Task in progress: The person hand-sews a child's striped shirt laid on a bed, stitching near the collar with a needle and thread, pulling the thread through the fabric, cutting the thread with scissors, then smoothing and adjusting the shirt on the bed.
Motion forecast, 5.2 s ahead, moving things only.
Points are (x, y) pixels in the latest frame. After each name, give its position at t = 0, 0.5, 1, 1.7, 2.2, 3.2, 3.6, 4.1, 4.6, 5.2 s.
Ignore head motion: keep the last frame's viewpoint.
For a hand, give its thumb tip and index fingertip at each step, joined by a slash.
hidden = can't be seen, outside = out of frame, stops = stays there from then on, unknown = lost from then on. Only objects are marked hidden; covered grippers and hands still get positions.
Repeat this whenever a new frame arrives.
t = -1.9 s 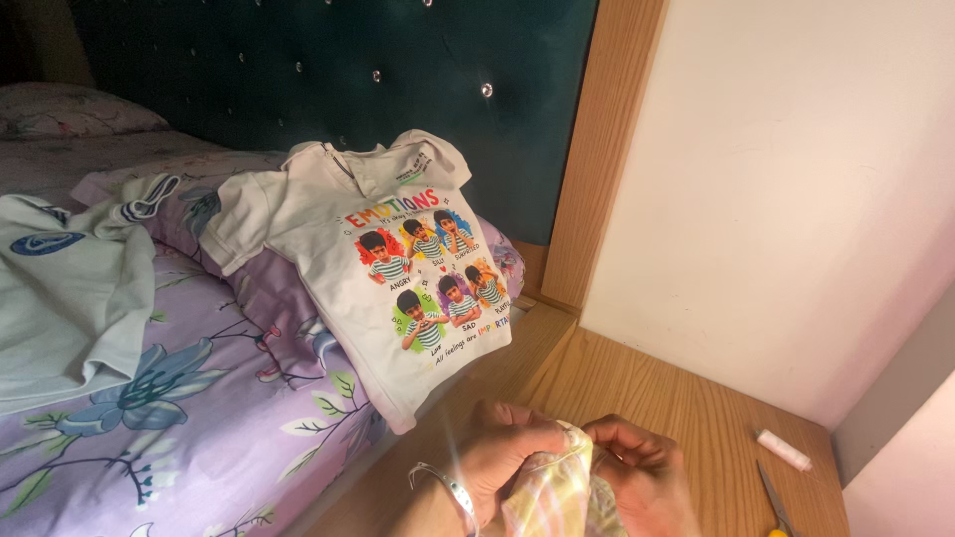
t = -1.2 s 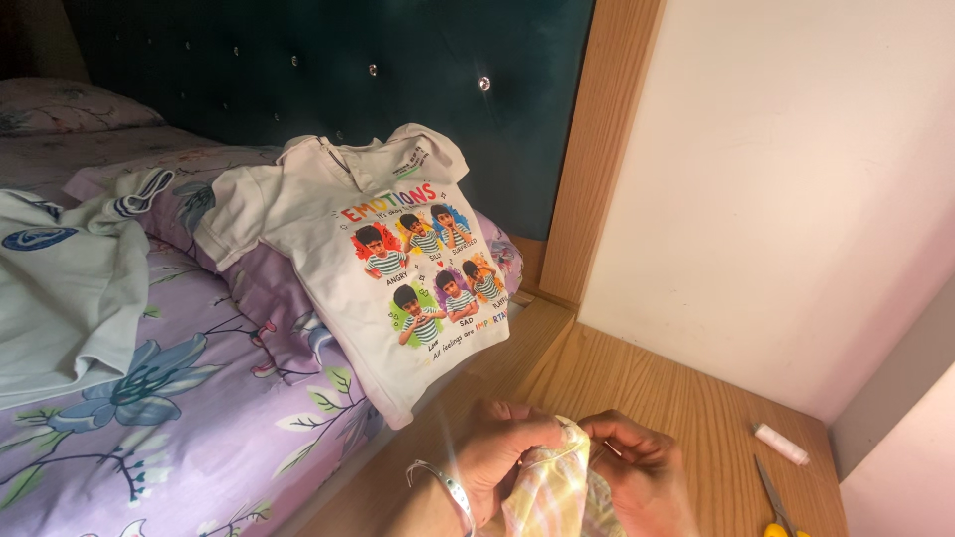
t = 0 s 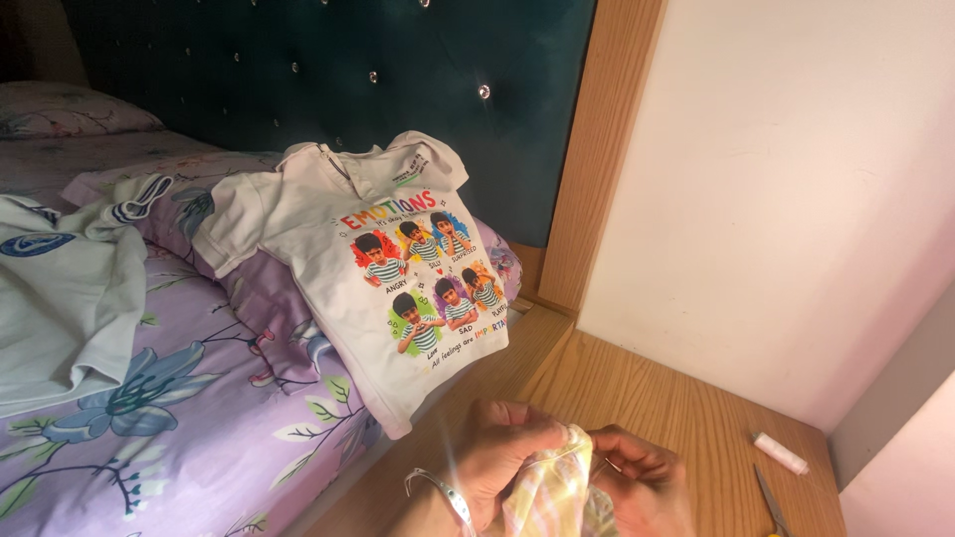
yellow and pink striped shirt: (557, 492) (560, 494) (552, 498) (553, 496) (557, 485) (560, 484) (554, 486) (560, 485) (561, 486) (547, 525)
sewing needle with white thread: (600, 455) (595, 452) (591, 448) (601, 460) hidden hidden hidden hidden hidden (568, 439)

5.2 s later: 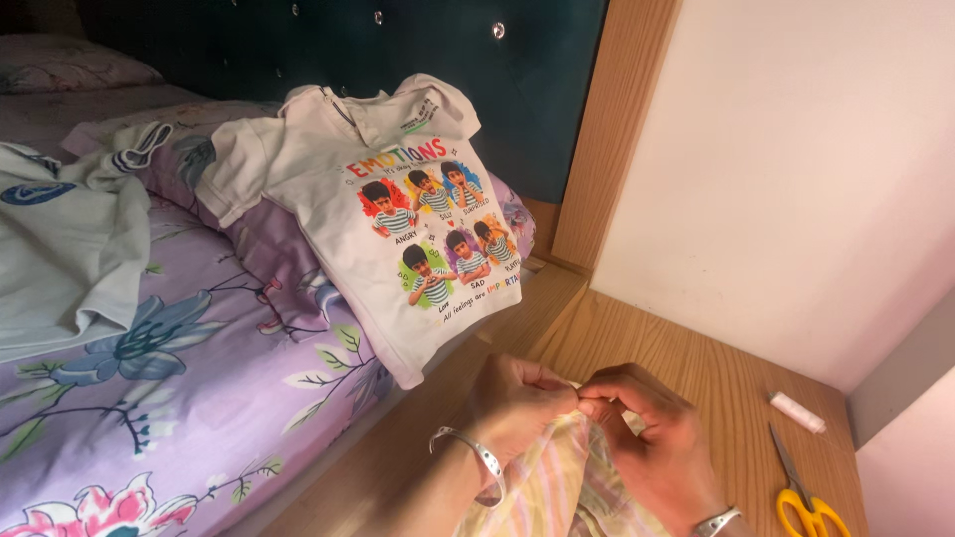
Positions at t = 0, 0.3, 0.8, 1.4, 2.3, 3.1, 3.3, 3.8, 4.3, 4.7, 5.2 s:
yellow and pink striped shirt: (558, 483) (564, 484) (570, 474) (551, 467) (542, 450) (539, 453) (540, 454) (558, 471) (562, 473) stops
sewing needle with white thread: (582, 398) (593, 391) (606, 376) (807, 404) (561, 406) (554, 411) (557, 410) (571, 405) stops
left hand: (570, 400)/(570, 401) (589, 399)/(583, 397) (562, 400)/(557, 407) (523, 380)/(516, 385) (540, 395)/(534, 397) (545, 400)/(542, 396) (549, 400)/(546, 398) (569, 405)/(561, 402) (563, 397)/(558, 401) (571, 395)/(568, 399) (572, 390)/(571, 394)
right hand: (589, 403)/(591, 396) (603, 392)/(601, 387) (630, 354)/(623, 360) (839, 362)/(840, 369) (573, 420)/(573, 408) (565, 423)/(562, 414) (565, 420)/(561, 411) (581, 414)/(582, 429) (577, 410)/(585, 397) (582, 397)/(586, 398) (577, 401)/(579, 424)

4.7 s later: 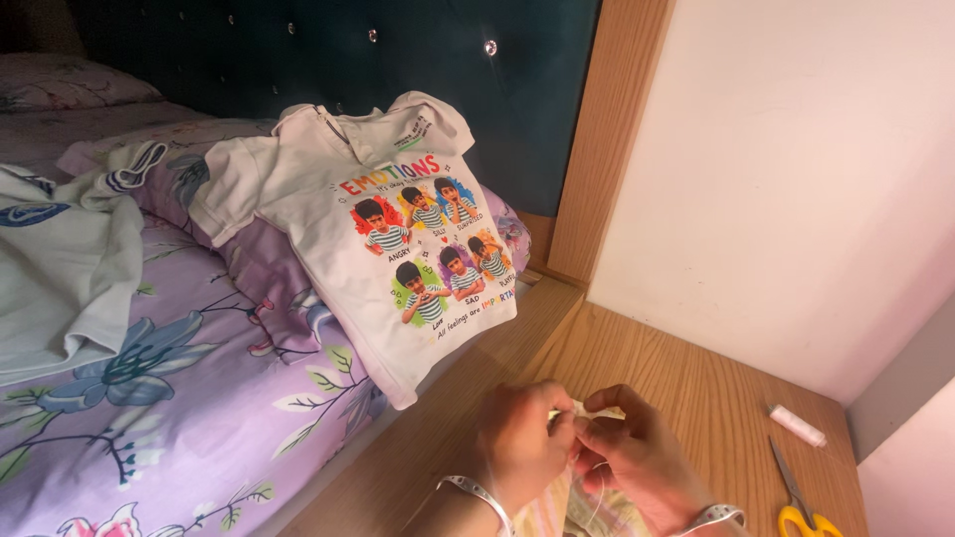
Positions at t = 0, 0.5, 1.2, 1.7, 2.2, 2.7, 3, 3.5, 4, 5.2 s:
yellow and pink striped shirt: (567, 504) (566, 499) (572, 489) (578, 468) (573, 463) (579, 467) (564, 485) (562, 477) stops
sewing needle with white thread: (576, 427) (573, 427) (596, 440) (728, 422) (782, 457) (630, 406) (569, 447) (579, 429) stops
left hand: (568, 414)/(565, 418) (568, 408)/(567, 412) (579, 443)/(579, 444) (562, 447)/(565, 446) (547, 448)/(549, 449) (557, 448)/(556, 449) (556, 452)/(560, 449) (561, 440)/(558, 442) (560, 442)/(552, 448) (557, 439)/(554, 452)
right hand: (579, 415)/(584, 415) (574, 419)/(576, 443) (595, 431)/(592, 430) (764, 368)/(749, 365) (804, 420)/(801, 408) (644, 402)/(632, 405) (575, 453)/(579, 469) (600, 427)/(577, 420) (591, 450)/(576, 444) (590, 452)/(582, 447)

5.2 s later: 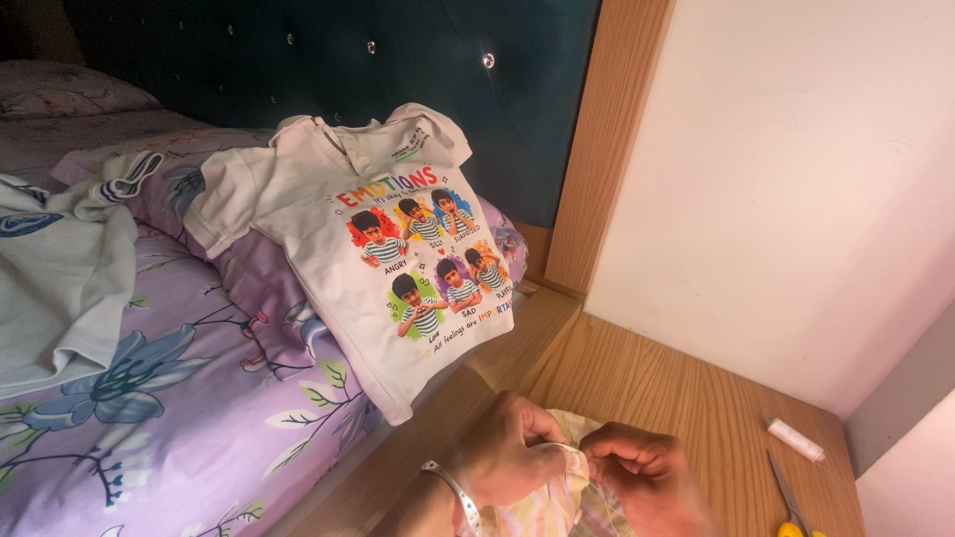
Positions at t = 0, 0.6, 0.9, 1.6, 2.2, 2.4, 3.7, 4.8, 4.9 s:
sewing needle with white thread: (583, 452) (587, 444) (591, 444) (571, 440) (878, 322) (814, 431) (567, 450) stops
left hand: (560, 457)/(556, 469) (571, 454)/(569, 461) (576, 452)/(575, 455) (565, 446)/(570, 454) (527, 427)/(523, 437) (536, 434)/(526, 443) (547, 444)/(540, 444) (564, 431)/(557, 434) (564, 439)/(559, 436)
right hand: (592, 469)/(584, 464) (595, 465)/(589, 459) (593, 458)/(583, 451) (588, 454)/(579, 441) (858, 346)/(849, 342) (839, 395)/(826, 382) (585, 463)/(577, 452) (575, 456)/(581, 472) (568, 446)/(580, 471)

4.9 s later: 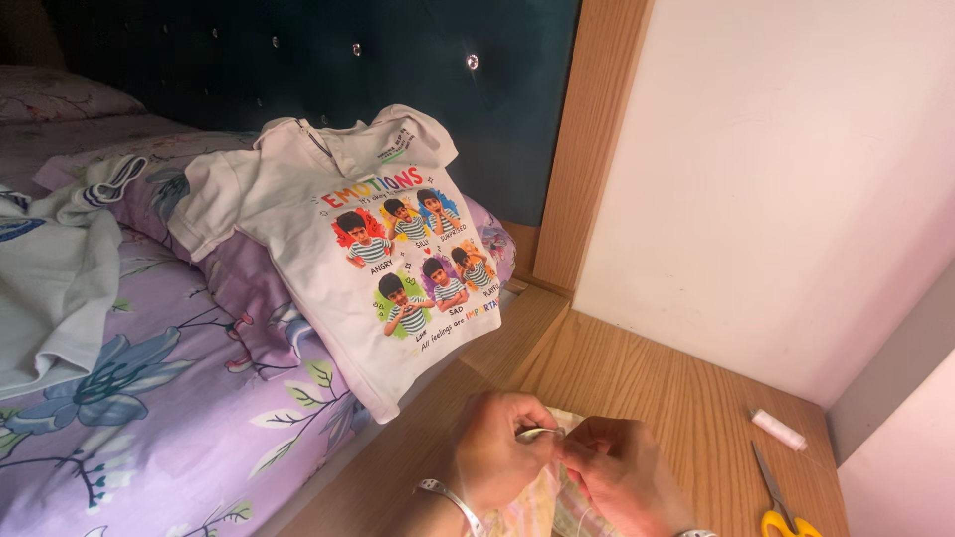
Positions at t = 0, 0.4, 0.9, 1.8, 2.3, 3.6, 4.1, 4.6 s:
yellow and pink striped shirt: (545, 503) (554, 502) (554, 506) (550, 488) (549, 486) (534, 510) (525, 499) (525, 497)
sewing needle with white thread: (560, 445) (580, 440) (578, 449) (694, 437) (750, 439) (563, 458) (556, 453) (560, 460)
left hand: (551, 436)/(546, 433) (563, 453)/(569, 452) (574, 462)/(569, 456) (539, 468)/(535, 462) (537, 471)/(525, 462) (550, 472)/(544, 466) (544, 466)/(539, 464) (545, 466)/(537, 463)
right hand: (556, 443)/(568, 467) (586, 421)/(582, 441) (576, 437)/(573, 447) (737, 376)/(724, 389) (762, 409)/(766, 405) (571, 476)/(571, 480) (563, 454)/(553, 457) (565, 473)/(556, 470)

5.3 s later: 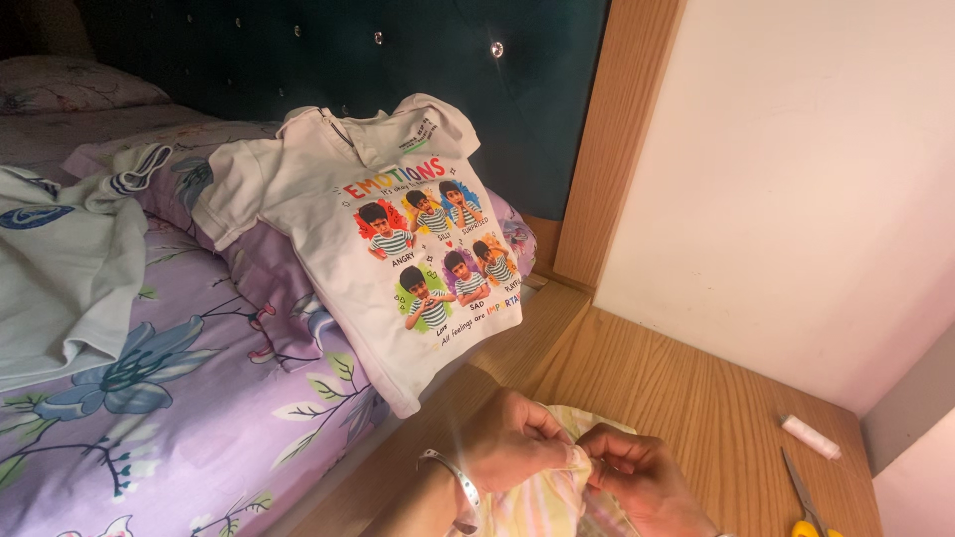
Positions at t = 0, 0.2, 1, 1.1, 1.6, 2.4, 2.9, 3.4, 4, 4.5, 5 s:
yellow and pink striped shirt: (549, 495) (555, 496) (556, 492) (556, 492) (555, 487) (556, 484) (557, 487) (571, 485) (551, 495) (549, 495) (543, 497)
sewing needle with white thread: (588, 458) (592, 459) (603, 457) (603, 456) (613, 452) (614, 450) (607, 451) (637, 440) (590, 461) stops
right hand: (584, 469)/(577, 465) (588, 478)/(581, 466) (592, 471)/(583, 458) (593, 469)/(581, 455) (594, 458)/(585, 448) (598, 466)/(586, 454) (599, 471)/(586, 451) (647, 429)/(641, 424) (593, 471)/(587, 462) (594, 470)/(590, 468) (599, 467)/(590, 467)

